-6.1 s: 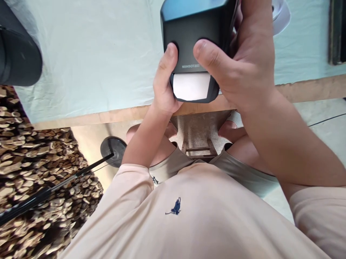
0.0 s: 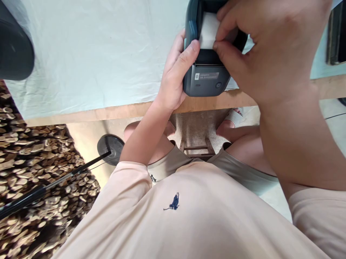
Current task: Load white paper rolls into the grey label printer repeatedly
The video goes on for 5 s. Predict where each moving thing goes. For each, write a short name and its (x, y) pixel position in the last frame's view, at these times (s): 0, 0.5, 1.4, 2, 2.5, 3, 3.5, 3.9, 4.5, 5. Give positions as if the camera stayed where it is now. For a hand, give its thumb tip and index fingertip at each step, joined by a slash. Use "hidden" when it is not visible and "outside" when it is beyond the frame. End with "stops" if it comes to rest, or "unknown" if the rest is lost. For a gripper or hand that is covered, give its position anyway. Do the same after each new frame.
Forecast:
grey label printer: (209, 52) (201, 46) (217, 44) (214, 44) (214, 47) (214, 48) (216, 46) (213, 47) (216, 43) (218, 49)
white paper roll with narrow core: (215, 30) (205, 36) (219, 50) (213, 71) (205, 84) (208, 83) (214, 77) (207, 72) (218, 38) (226, 50)
left hand: (197, 42)/(212, 24) (187, 36)/(206, 41) (211, 73)/(201, 10) (200, 71)/(186, 13) (200, 49)/(206, 29) (198, 48)/(212, 14) (188, 45)/(201, 56) (180, 37)/(208, 39) (192, 33)/(235, 26) (204, 44)/(221, 28)
right hand: (236, 39)/(227, 36) (222, 59)/(210, 52) outside (264, 21)/outside (239, 48)/outside (245, 46)/outside (246, 38)/outside (251, 57)/outside outside (234, 56)/(232, 20)

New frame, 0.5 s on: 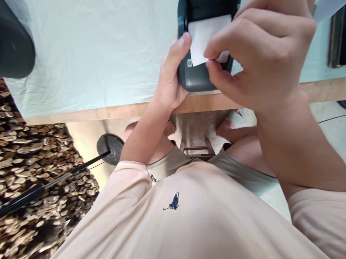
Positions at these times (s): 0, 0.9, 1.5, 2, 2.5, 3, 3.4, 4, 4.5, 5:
grey label printer: (204, 46) (220, 45) (217, 45) (217, 48) (218, 48) (219, 47) (216, 47) (219, 44) (221, 49) (205, 31)
white paper roll with narrow core: (209, 36) (222, 51) (215, 71) (208, 84) (211, 83) (216, 77) (209, 72) (221, 39) (229, 51) (283, 3)
left hand: (190, 37)/(210, 41) (213, 74)/(205, 10) (203, 71)/(189, 14) (204, 49)/(210, 29) (201, 48)/(216, 14) (191, 45)/(203, 56) (183, 37)/(211, 39) (195, 33)/(238, 26) (207, 44)/(224, 29) (182, 26)/(217, 23)
right hand: (225, 60)/(212, 52) outside (268, 22)/outside (242, 48)/outside (248, 46)/outside (249, 39)/outside (254, 57)/outside outside (237, 56)/(235, 20) outside

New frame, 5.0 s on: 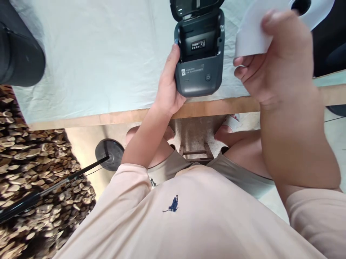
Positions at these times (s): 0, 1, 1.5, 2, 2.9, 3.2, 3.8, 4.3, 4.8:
grey label printer: (199, 50) (204, 52) (203, 52) (205, 59) (209, 64) (207, 64) (207, 65) (207, 62) (201, 54)
white paper roll with narrow core: (258, 32) (247, 46) (249, 41) stops
white paper roll with wide core: (309, 10) (309, 10) (263, 20) (222, 29) (212, 44) (222, 38) (223, 43) (221, 42) (203, 54)
left hand: (180, 47)/(208, 44) (183, 46)/(215, 44) (182, 47)/(211, 43) (188, 51)/(210, 45) (195, 58)/(205, 46) (194, 57)/(201, 44) (195, 61)/(202, 44) (194, 59)/(200, 44) (191, 54)/(205, 48)
right hand: (266, 24)/(249, 21) (256, 53)/(280, 1) unknown

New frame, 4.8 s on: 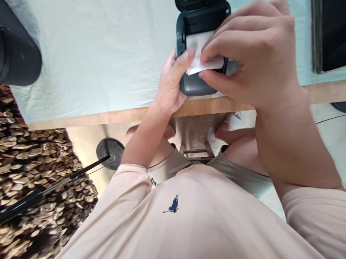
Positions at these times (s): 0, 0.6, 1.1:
grey label printer: (201, 49) (213, 53) (208, 50)
white paper roll with wide core: (203, 49) (214, 62) (210, 76)
left hand: (191, 49)/(206, 42) (206, 72)/(207, 46) (202, 68)/(203, 45)
right hand: (215, 73)/(208, 62) outside unknown

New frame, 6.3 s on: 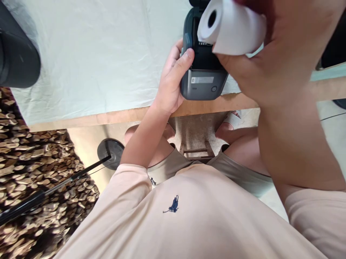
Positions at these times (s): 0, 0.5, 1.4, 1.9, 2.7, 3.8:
grey label printer: (204, 59) (207, 55) (202, 49) (208, 51) (207, 49) (205, 51)
white paper roll with narrow core: (231, 27) (210, 36) (202, 49) (210, 58) (207, 74) (201, 82)
left hand: (191, 49)/(205, 42) (190, 49)/(204, 41) (195, 55)/(200, 46) (199, 79)/(193, 36) (197, 74)/(194, 30) (176, 55)/(187, 52)
right hand: (234, 31)/outside (220, 55)/(223, 35) (217, 69)/(209, 54) (284, 22)/outside unknown

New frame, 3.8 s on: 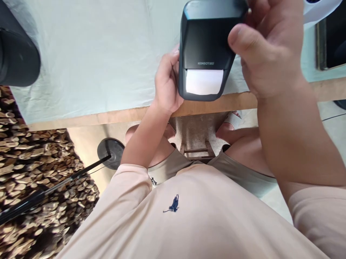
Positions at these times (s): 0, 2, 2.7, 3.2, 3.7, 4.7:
grey label printer: (209, 50) (194, 43) (198, 44) (199, 45) (204, 53) (215, 50)
white paper roll with narrow core: (204, 81) (270, 9) (240, 39) stops
white paper roll with wide core: (320, 10) hidden (316, 6) (272, 13) (226, 20) (217, 60)
left hand: (179, 54)/(190, 50) (172, 42)/(200, 39) (177, 43)/(206, 39) (178, 43)/(206, 39) (192, 52)/(205, 35) (206, 69)/(208, 43)

